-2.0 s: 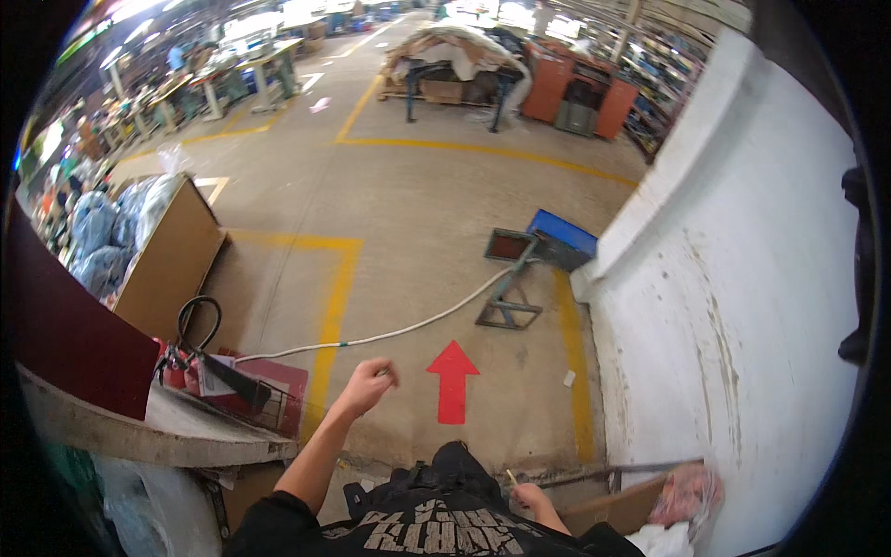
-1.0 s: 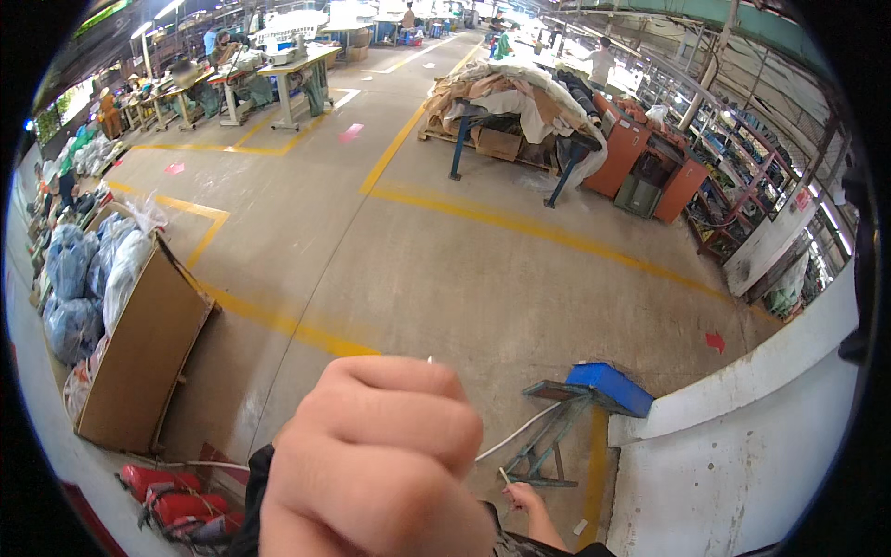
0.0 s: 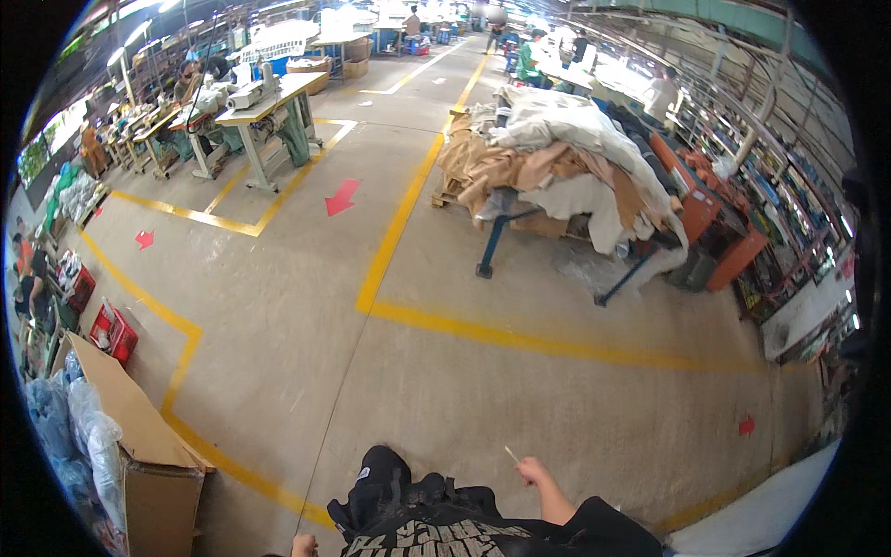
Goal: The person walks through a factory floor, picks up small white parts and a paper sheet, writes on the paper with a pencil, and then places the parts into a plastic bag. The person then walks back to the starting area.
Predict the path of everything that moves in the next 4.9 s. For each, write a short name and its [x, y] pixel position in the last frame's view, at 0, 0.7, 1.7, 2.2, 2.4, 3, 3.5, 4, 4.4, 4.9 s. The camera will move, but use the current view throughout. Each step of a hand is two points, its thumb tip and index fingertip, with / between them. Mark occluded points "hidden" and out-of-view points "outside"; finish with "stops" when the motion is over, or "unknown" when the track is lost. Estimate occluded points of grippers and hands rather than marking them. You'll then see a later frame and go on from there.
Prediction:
yellow pencil: [514, 457] [469, 339] [450, 177] [457, 119] [459, 106] [477, 91] [488, 82] [496, 79] [502, 77] hidden
stack of small white cards: [358, 427] [324, 261] [363, 141] [395, 107] [405, 97] [429, 76] [445, 69] [457, 64] [464, 65] [471, 65]
left hand: [312, 536]/[314, 538] [333, 244]/[336, 244] [370, 133]/[370, 136] [392, 124]/[393, 128] [393, 120]/[392, 124] [433, 73]/[433, 75] [433, 86]/[432, 89] [461, 63]/[461, 65] [466, 70]/[466, 71] [474, 65]/[474, 67]
right hand: [515, 466]/[515, 470] [467, 345]/[468, 352] [448, 179]/[449, 182] [457, 119]/[458, 123] [459, 106]/[458, 109] [473, 110]/[471, 111] [487, 81]/[486, 84] [489, 88]/[488, 89] [503, 77]/[503, 78] [505, 75]/[504, 76]

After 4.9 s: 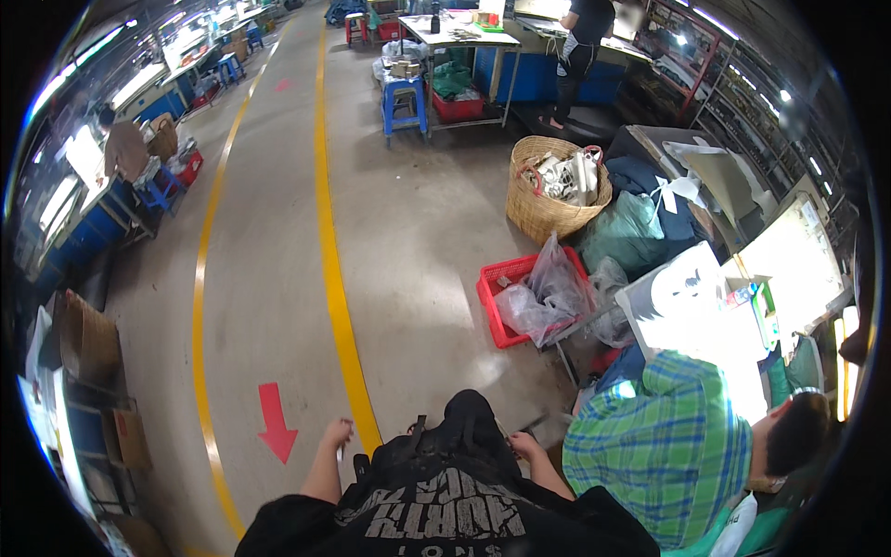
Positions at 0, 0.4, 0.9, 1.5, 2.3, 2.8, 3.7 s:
yellow pencil: hidden hidden hidden [496, 164] [489, 106] [504, 68] outside
stack of small white cards: [341, 450] [361, 326] [377, 228] [393, 153] [422, 83] [437, 52] [432, 54]
left hand: [348, 427]/[351, 425] [364, 303]/[365, 300] [382, 266]/[379, 278] [400, 141]/[399, 146] [410, 74]/[406, 73] [438, 53]/[436, 50] [433, 54]/[431, 52]
right hand: [505, 438]/[502, 444] [519, 366]/[517, 375] [497, 219]/[498, 226] [493, 172]/[498, 180] [488, 107]/[490, 111] [503, 69]/[507, 72] outside

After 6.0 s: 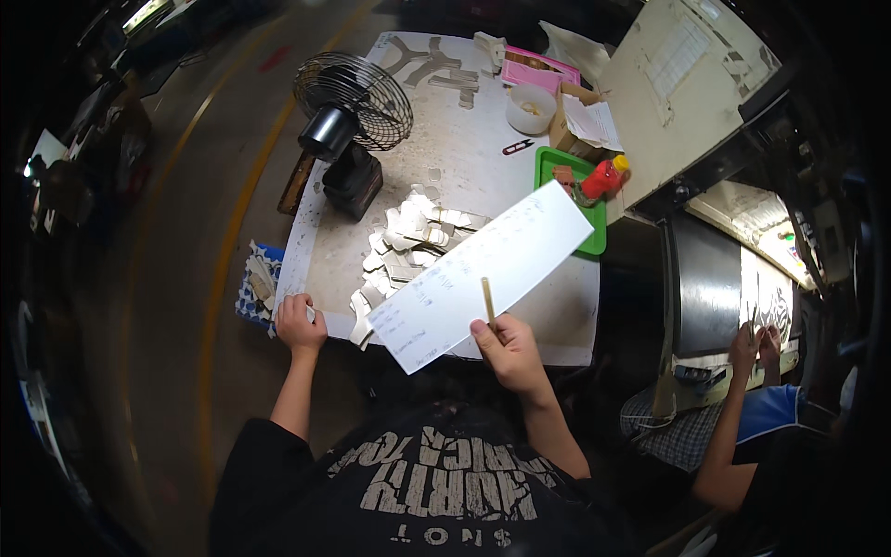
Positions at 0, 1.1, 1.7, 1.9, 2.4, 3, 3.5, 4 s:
yellow pencil: [489, 304] [425, 341] [288, 352] [224, 373] [197, 403] hidden hidden hidden
stack of small white cards: [309, 313] [312, 315] [250, 389] [231, 412] [197, 459] [162, 402] [140, 323] [134, 249]
long white paper sheet: [480, 276] [425, 289] [279, 314] [214, 334] [179, 376] [158, 344] [155, 275] [169, 213]
left hand: [314, 311]/[309, 302] [315, 310]/[311, 302] [264, 347]/[273, 335] [209, 401]/[229, 384] [175, 435]/[176, 428] [149, 373]/[154, 371] [139, 291]/[144, 290] [145, 219]/[151, 218]
right hand: [471, 325]/[470, 341] [409, 353]/[398, 372] [276, 373]/[276, 386] [221, 391]/[223, 401] [204, 409]/[215, 409] [282, 294]/[302, 287] [287, 301]/[300, 293] [298, 311]/[289, 318]

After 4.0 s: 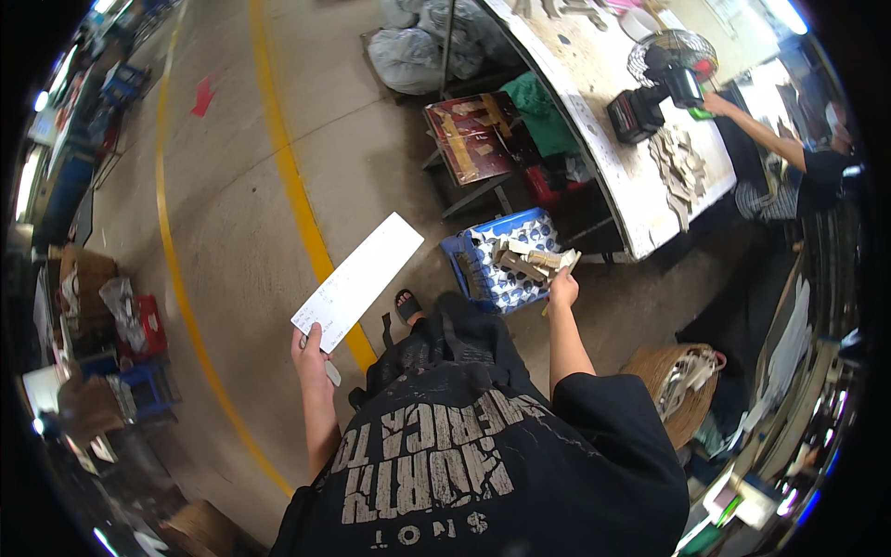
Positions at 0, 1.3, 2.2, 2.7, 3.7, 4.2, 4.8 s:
yellow pencil: hidden [548, 213] [446, 282] [458, 263] hidden hidden hidden
stack of small white cards: [333, 373] [380, 78] [433, 29] [424, 53] [403, 115] [401, 113] [412, 107]
long white paper sheet: [358, 281] [479, 62] [376, 17] [472, 125] [478, 133] [486, 125] [496, 131]
banded bundle of beige strips: [533, 260] [544, 242] [544, 242] [544, 242] [538, 262] [535, 269] [550, 248]
left hand: [315, 322]/[316, 314] [393, 41]/[405, 46] [442, 34]/[450, 41] [468, 94]/[474, 107] [445, 89]/[448, 102] [440, 88]/[442, 100] [455, 87]/[453, 96]
right hand: [562, 264]/[551, 278] [536, 211]/[522, 218] [433, 277]/[423, 276] [503, 259]/[490, 246] [534, 259]/[543, 288] [532, 269]/[536, 294] [539, 274]/[549, 271]

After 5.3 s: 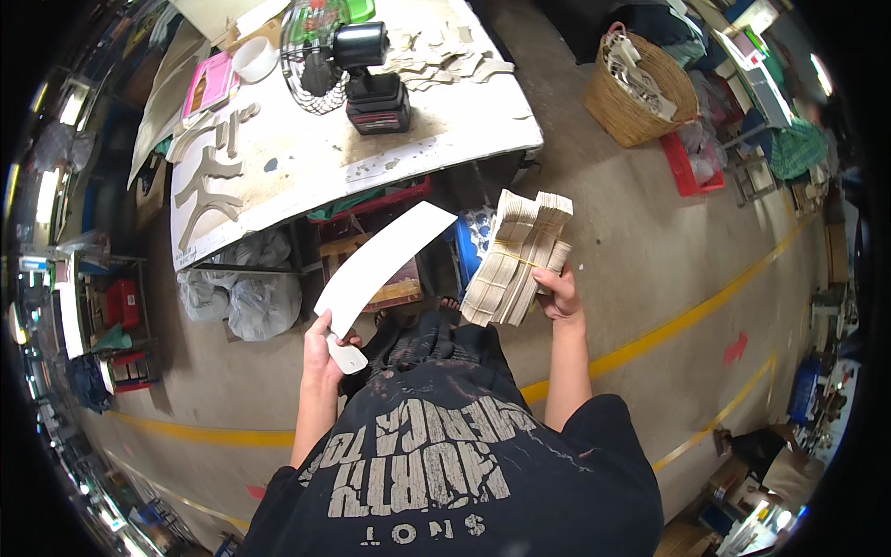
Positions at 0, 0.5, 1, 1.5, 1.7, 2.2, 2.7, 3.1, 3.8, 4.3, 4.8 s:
yellow pencil: hidden hidden hidden [537, 224] [540, 226] [442, 202] [343, 185] [278, 177] hidden hidden [149, 166]
stack of small white cards: [347, 356] [340, 377] [326, 387] [326, 363] [328, 362] [328, 379] [298, 411] [237, 430] [190, 375] [160, 330] hidden
long white paper sheet: [379, 262] [347, 281] [327, 292] [335, 261] [339, 263] [332, 289] [272, 341] [226, 371] [191, 337] [145, 360] [149, 303]
banded bundle of beige strips: [518, 258] [519, 238] [499, 232] [495, 229] [499, 231] [515, 240] [517, 223] [494, 236] stops
banded bundle of curved beige pieces: [195, 135] [195, 135] [195, 135] [195, 135] [195, 135] [195, 135] [195, 135] [195, 135] [195, 135] [195, 138] [129, 179]
left hand: [327, 308]/[337, 310] [308, 333]/[319, 334] [294, 348]/[304, 348] [297, 320]/[307, 321] [301, 321]/[310, 321] [297, 341]/[308, 340] [268, 387]/[275, 385] [210, 413]/[215, 403] [172, 380]/[174, 373] [147, 333]/[150, 332] [127, 305]/[131, 305]
right hand: [537, 271]/[533, 239] [518, 242]/[530, 232] [501, 247]/[518, 228] [497, 253]/[516, 233] [502, 253]/[520, 235] [512, 243]/[529, 242] [504, 228]/[516, 222] [275, 200]/[277, 189] [198, 144]/[194, 105] [206, 138]/[199, 119] [154, 171]/[136, 148]

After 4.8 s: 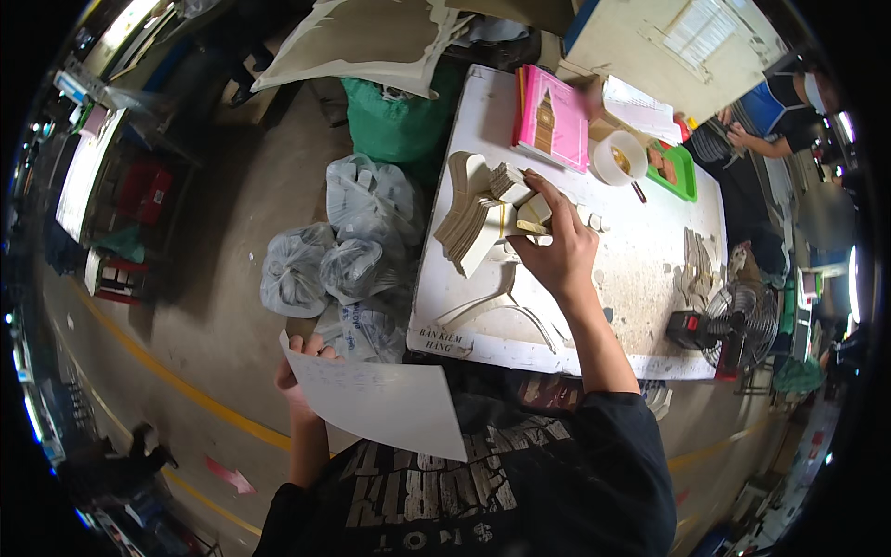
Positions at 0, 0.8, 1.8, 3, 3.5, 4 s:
yellow pencil: [533, 227] [626, 322] [607, 334] [541, 373] [591, 356] [594, 367]
long white paper sheet: [381, 402] [503, 365] [526, 352] [544, 354] [544, 354] [522, 349]
banded bundle of curved beige pieces: [484, 210] [617, 326] [637, 341] stops
left hand: [286, 360]/[296, 362] [438, 343]/[448, 333] [441, 345]/[429, 340] [516, 363]/[520, 350] [533, 352]/[536, 346] [542, 377]/[563, 365]
right hand: [515, 227]/[531, 175] [610, 337]/[635, 329] [598, 344]/[603, 331] [533, 389]/[530, 382] [578, 366]/[573, 366] [591, 369]/[596, 363]

